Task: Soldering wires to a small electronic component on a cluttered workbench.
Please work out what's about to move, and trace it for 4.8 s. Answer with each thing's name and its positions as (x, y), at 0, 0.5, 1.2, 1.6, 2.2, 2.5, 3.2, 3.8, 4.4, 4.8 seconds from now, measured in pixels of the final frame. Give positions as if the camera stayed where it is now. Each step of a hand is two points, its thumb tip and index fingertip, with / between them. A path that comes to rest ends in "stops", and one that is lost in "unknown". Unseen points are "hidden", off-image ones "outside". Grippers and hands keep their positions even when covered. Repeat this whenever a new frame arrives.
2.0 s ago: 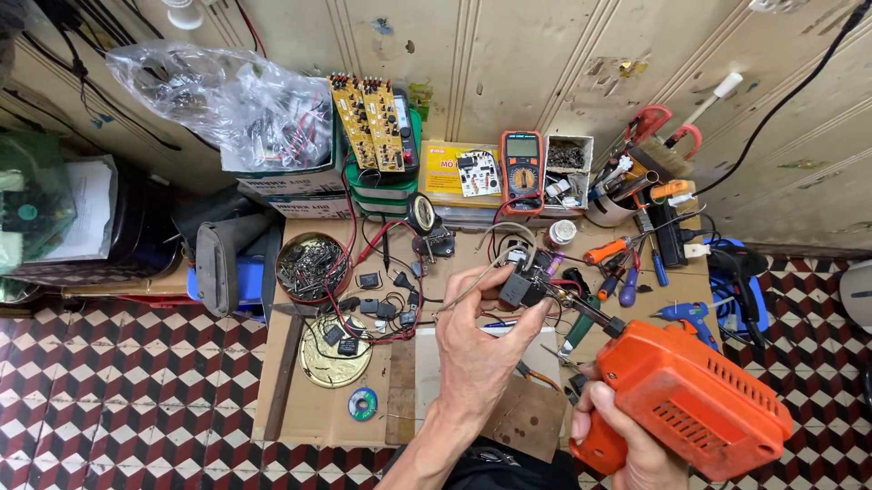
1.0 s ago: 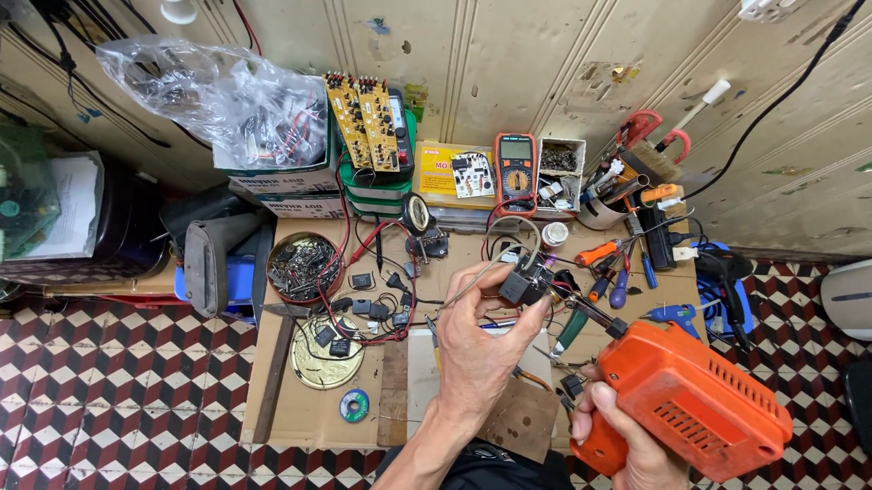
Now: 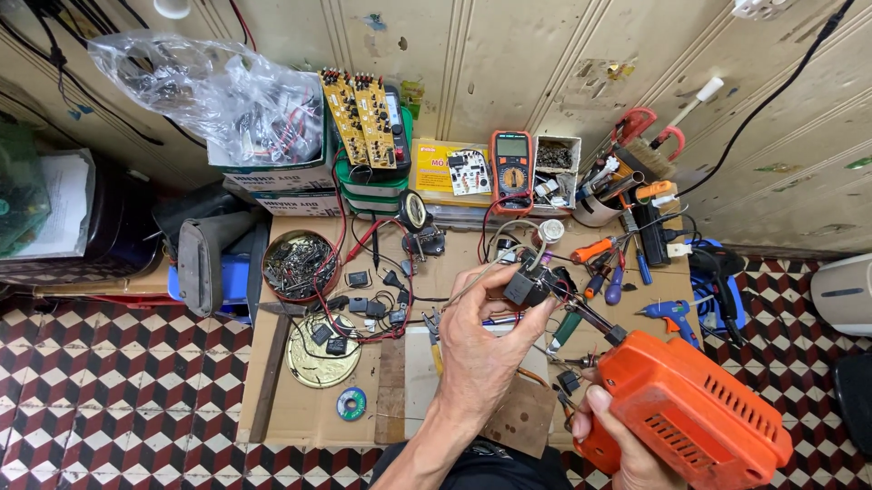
orange soldering gun: (683, 404) (688, 406) (692, 406) (693, 407) (698, 406) (698, 406) (696, 409) (697, 412) (709, 413) (715, 413)
right hand: (589, 397)/(641, 351) (595, 396)/(644, 350) (598, 393)/(631, 351) (600, 398)/(647, 350) (602, 400)/(653, 344) (603, 399)/(650, 347) (602, 395)/(639, 352) (603, 397)/(637, 353) (613, 402)/(629, 362) (615, 404)/(631, 367)

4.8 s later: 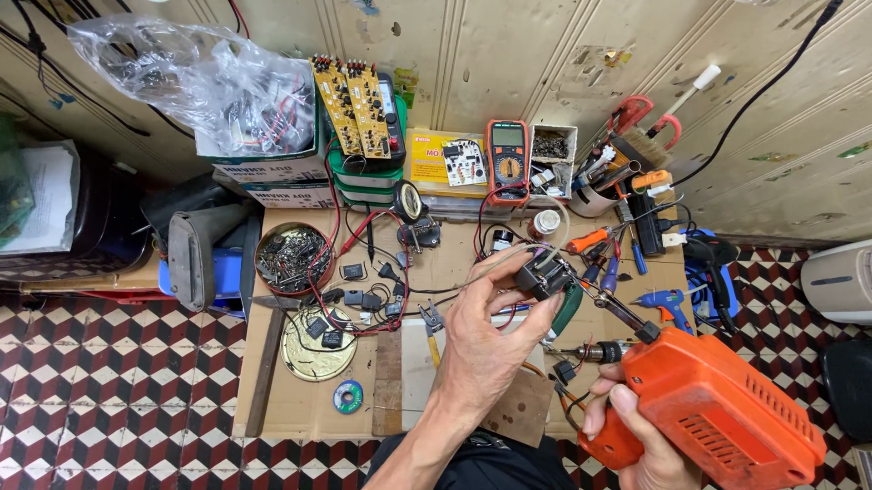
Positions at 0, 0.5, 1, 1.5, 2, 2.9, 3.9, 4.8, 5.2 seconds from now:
orange soldering gun: (713, 403) (716, 403) (714, 403) (707, 404) (697, 404) stops
left hand: (553, 301)/(533, 257) (552, 305)/(527, 254) (546, 305)/(522, 256) (536, 306)/(513, 256) (531, 309)/(510, 258) (531, 306)/(513, 258) (532, 304)/(513, 258) (536, 309)/(518, 260) (535, 310)/(520, 261)

